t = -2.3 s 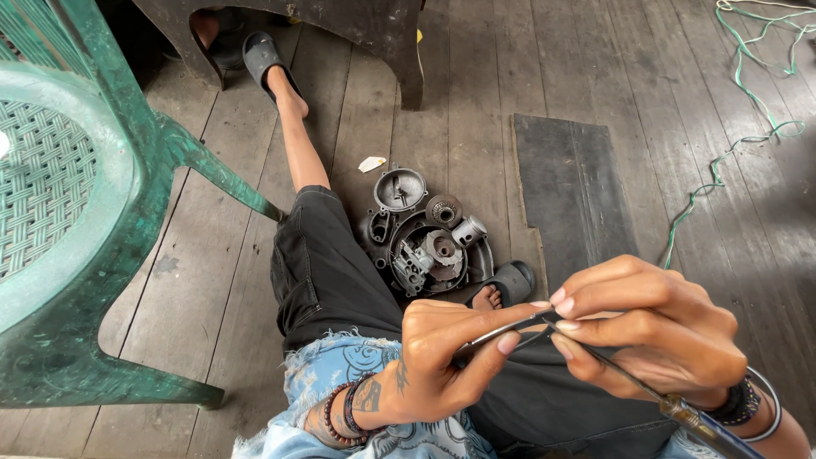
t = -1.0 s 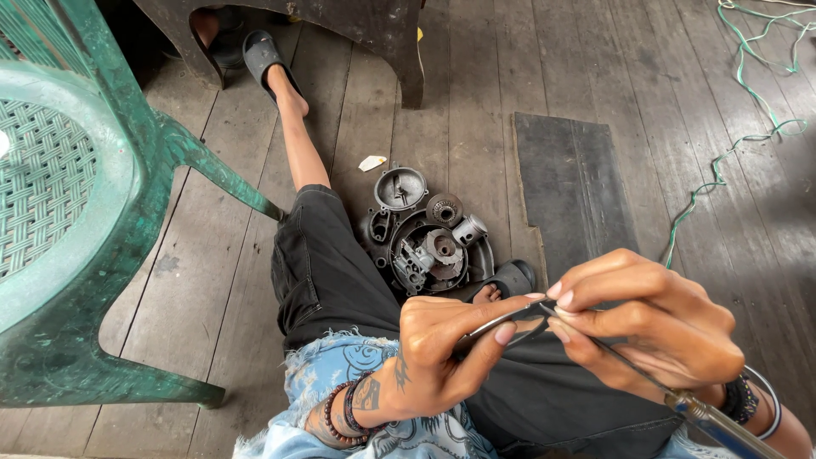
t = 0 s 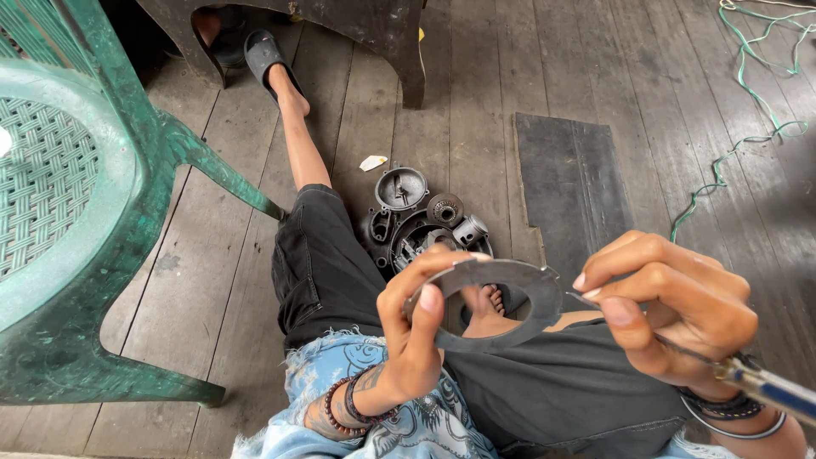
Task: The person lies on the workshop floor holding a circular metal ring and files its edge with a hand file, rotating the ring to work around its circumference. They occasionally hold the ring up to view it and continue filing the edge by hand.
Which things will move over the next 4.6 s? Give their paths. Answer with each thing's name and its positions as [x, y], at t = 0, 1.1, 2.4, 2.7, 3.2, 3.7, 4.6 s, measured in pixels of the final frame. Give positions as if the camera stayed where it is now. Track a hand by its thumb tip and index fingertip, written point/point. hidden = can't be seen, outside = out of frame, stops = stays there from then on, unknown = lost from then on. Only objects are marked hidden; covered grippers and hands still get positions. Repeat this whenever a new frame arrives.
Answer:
flat metal ring: [485, 306] [494, 297] [502, 313] [501, 315] [499, 318] [491, 319] [487, 327]
hand file with blue handle: [717, 366] [672, 355] [672, 352] [671, 352] [662, 358] [658, 363] [651, 377]
left hand: [439, 291]/[480, 259] [443, 314]/[491, 227] [483, 322]/[517, 263] [479, 336]/[518, 269] [474, 345]/[516, 273] [470, 348]/[510, 274] [470, 352]/[513, 287]
right hand: [599, 300]/[607, 313] [580, 306]/[601, 284] [577, 308]/[603, 306] [579, 308]/[604, 305] [573, 311]/[596, 310] [564, 315]/[583, 320] [543, 336]/[555, 328]

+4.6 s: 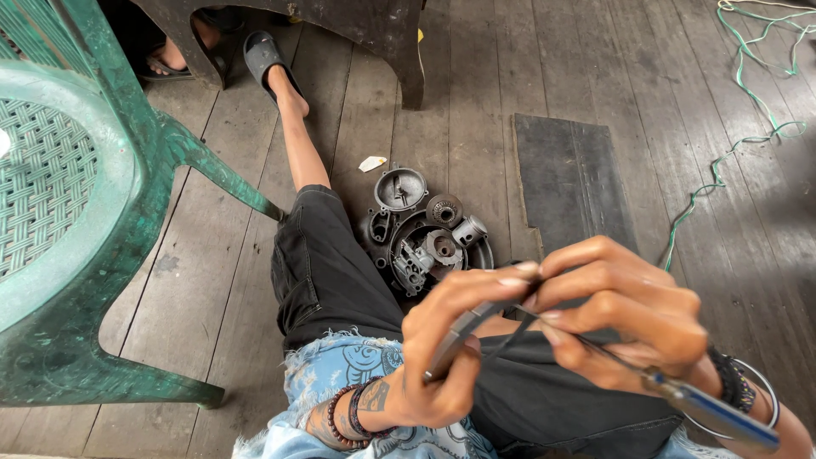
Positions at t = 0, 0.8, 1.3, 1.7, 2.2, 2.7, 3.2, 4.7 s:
flat metal ring: [485, 328] [487, 325] [489, 332] [491, 330] [491, 333] [484, 322] [459, 296] [428, 293]
hand file with blue handle: [650, 377] [651, 377] [664, 370] [664, 370] [672, 380] [681, 376] [634, 350] [555, 409]
left hand: [468, 353]/[511, 287] [481, 353]/[516, 286] [480, 355]/[516, 295] [479, 353]/[521, 292] [475, 360]/[517, 298] [474, 353]/[502, 283] [407, 317]/[443, 226] [380, 292]/[442, 215]
right hand: [541, 337]/[554, 328] [563, 328]/[575, 304] [568, 318]/[578, 316] [571, 321]/[579, 316] [572, 316]/[588, 319] [602, 314]/[617, 305] [541, 305]/[545, 291] [466, 366]/[469, 372]

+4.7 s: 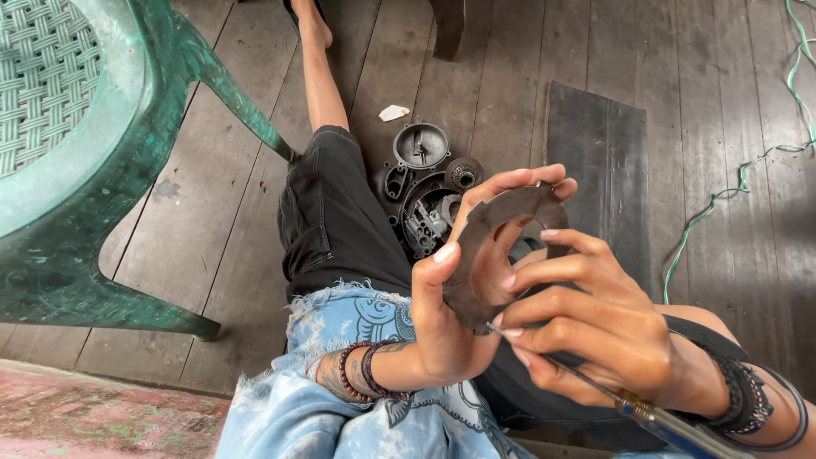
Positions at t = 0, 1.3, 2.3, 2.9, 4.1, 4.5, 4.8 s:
hand file with blue handle: [621, 400] [625, 396] [632, 390] [624, 401] [623, 397] [627, 407] [596, 404]
right hand: [519, 342]/[524, 348] [523, 344]/[521, 342] [527, 341]/[525, 338] [519, 345]/[522, 347] [522, 342]/[527, 345] [522, 358]/[514, 353] [511, 352]/[514, 347]

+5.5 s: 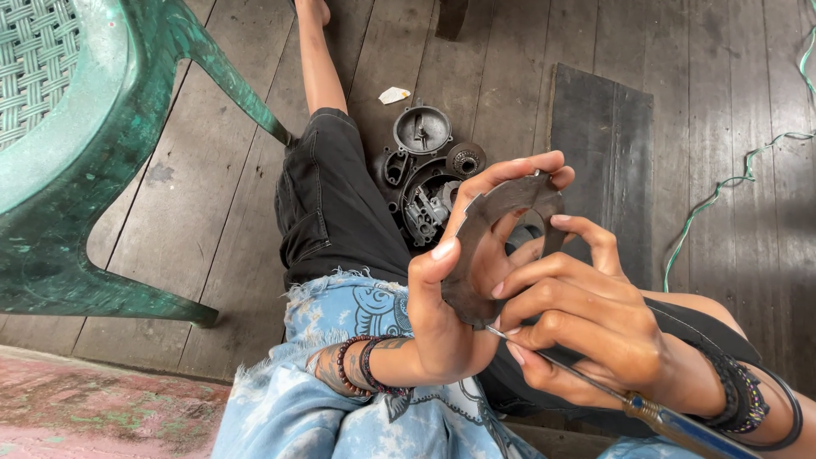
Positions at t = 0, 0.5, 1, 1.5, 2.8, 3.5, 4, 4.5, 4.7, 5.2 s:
flat metal ring: [504, 250] [505, 255] [528, 260] [545, 270] [566, 270] [535, 217] [564, 271] [564, 275] [563, 275] [569, 283]
hand file with blue handle: [627, 402] [620, 404] [649, 391] hidden [775, 348] [683, 363] [756, 327] [741, 347] [736, 338] [740, 345]
left hand: [456, 245]/[531, 166] [455, 251]/[534, 173] [475, 230]/[575, 177] [495, 233]/[596, 191] [510, 267]/[614, 220] [450, 150]/[542, 141] [533, 259]/[613, 178] [543, 282]/[620, 194] [542, 281]/[618, 194] [543, 286]/[626, 213]
right hand: [511, 341]/[528, 357] [507, 350]/[515, 359] [538, 326]/[547, 329] unknown

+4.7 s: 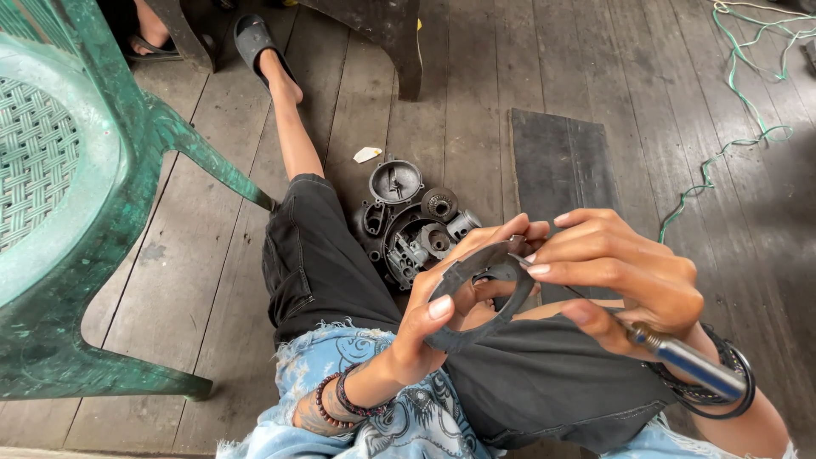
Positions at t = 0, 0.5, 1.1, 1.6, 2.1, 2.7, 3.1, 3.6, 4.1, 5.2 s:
flat metal ring: [481, 295] [485, 301] [498, 316] [491, 322] [498, 324] [504, 328] [508, 329] [510, 338] stops
hand file with blue handle: [635, 331] [642, 337] [673, 342] [637, 352] [647, 356] [681, 340] [692, 345] [697, 348] [698, 356] [703, 365]
left hand: [455, 302]/[522, 221] [456, 306]/[529, 236] [460, 334]/[530, 254] [470, 350]/[526, 256] [478, 369]/[532, 267] [501, 341]/[525, 269] [506, 342]/[528, 274] [511, 352]/[535, 285] [509, 361]/[540, 289] [508, 363]/[539, 291]
right hand: [556, 307]/[545, 282] [545, 288]/[555, 273] [556, 313]/[567, 287] [535, 297]/[557, 288] [548, 303]/[565, 292] [558, 299]/[587, 303] [559, 298]/[599, 313] [570, 317]/[599, 321] [573, 321]/[603, 327] [573, 317]/[603, 330]

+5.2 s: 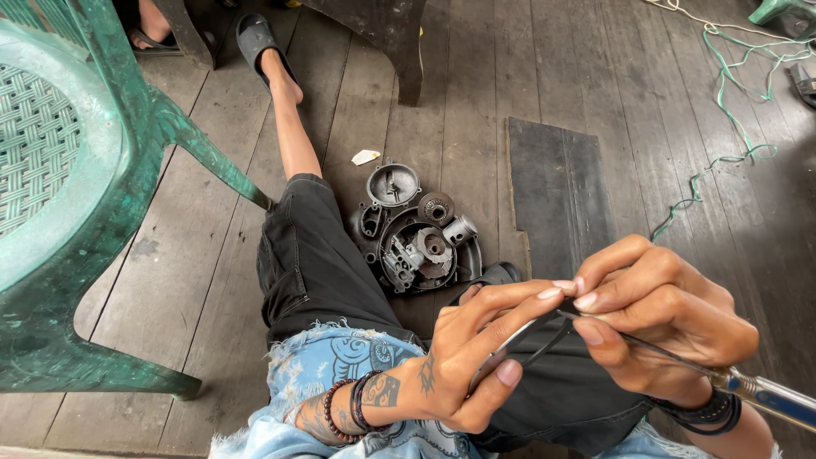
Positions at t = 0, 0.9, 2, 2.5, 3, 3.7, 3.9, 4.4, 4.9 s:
hand file with blue handle: [709, 372] [701, 380] [700, 385] [700, 385] [696, 380] [696, 387] [696, 384] [690, 382] [690, 394]
right hand: [579, 322]/[609, 335] [569, 325]/[597, 335] [572, 329]/[601, 344] [572, 324]/[601, 340] [568, 324]/[594, 335] [563, 334]/[585, 339] [561, 326]/[587, 335] [558, 342]/[579, 344] [569, 345]/[591, 347]

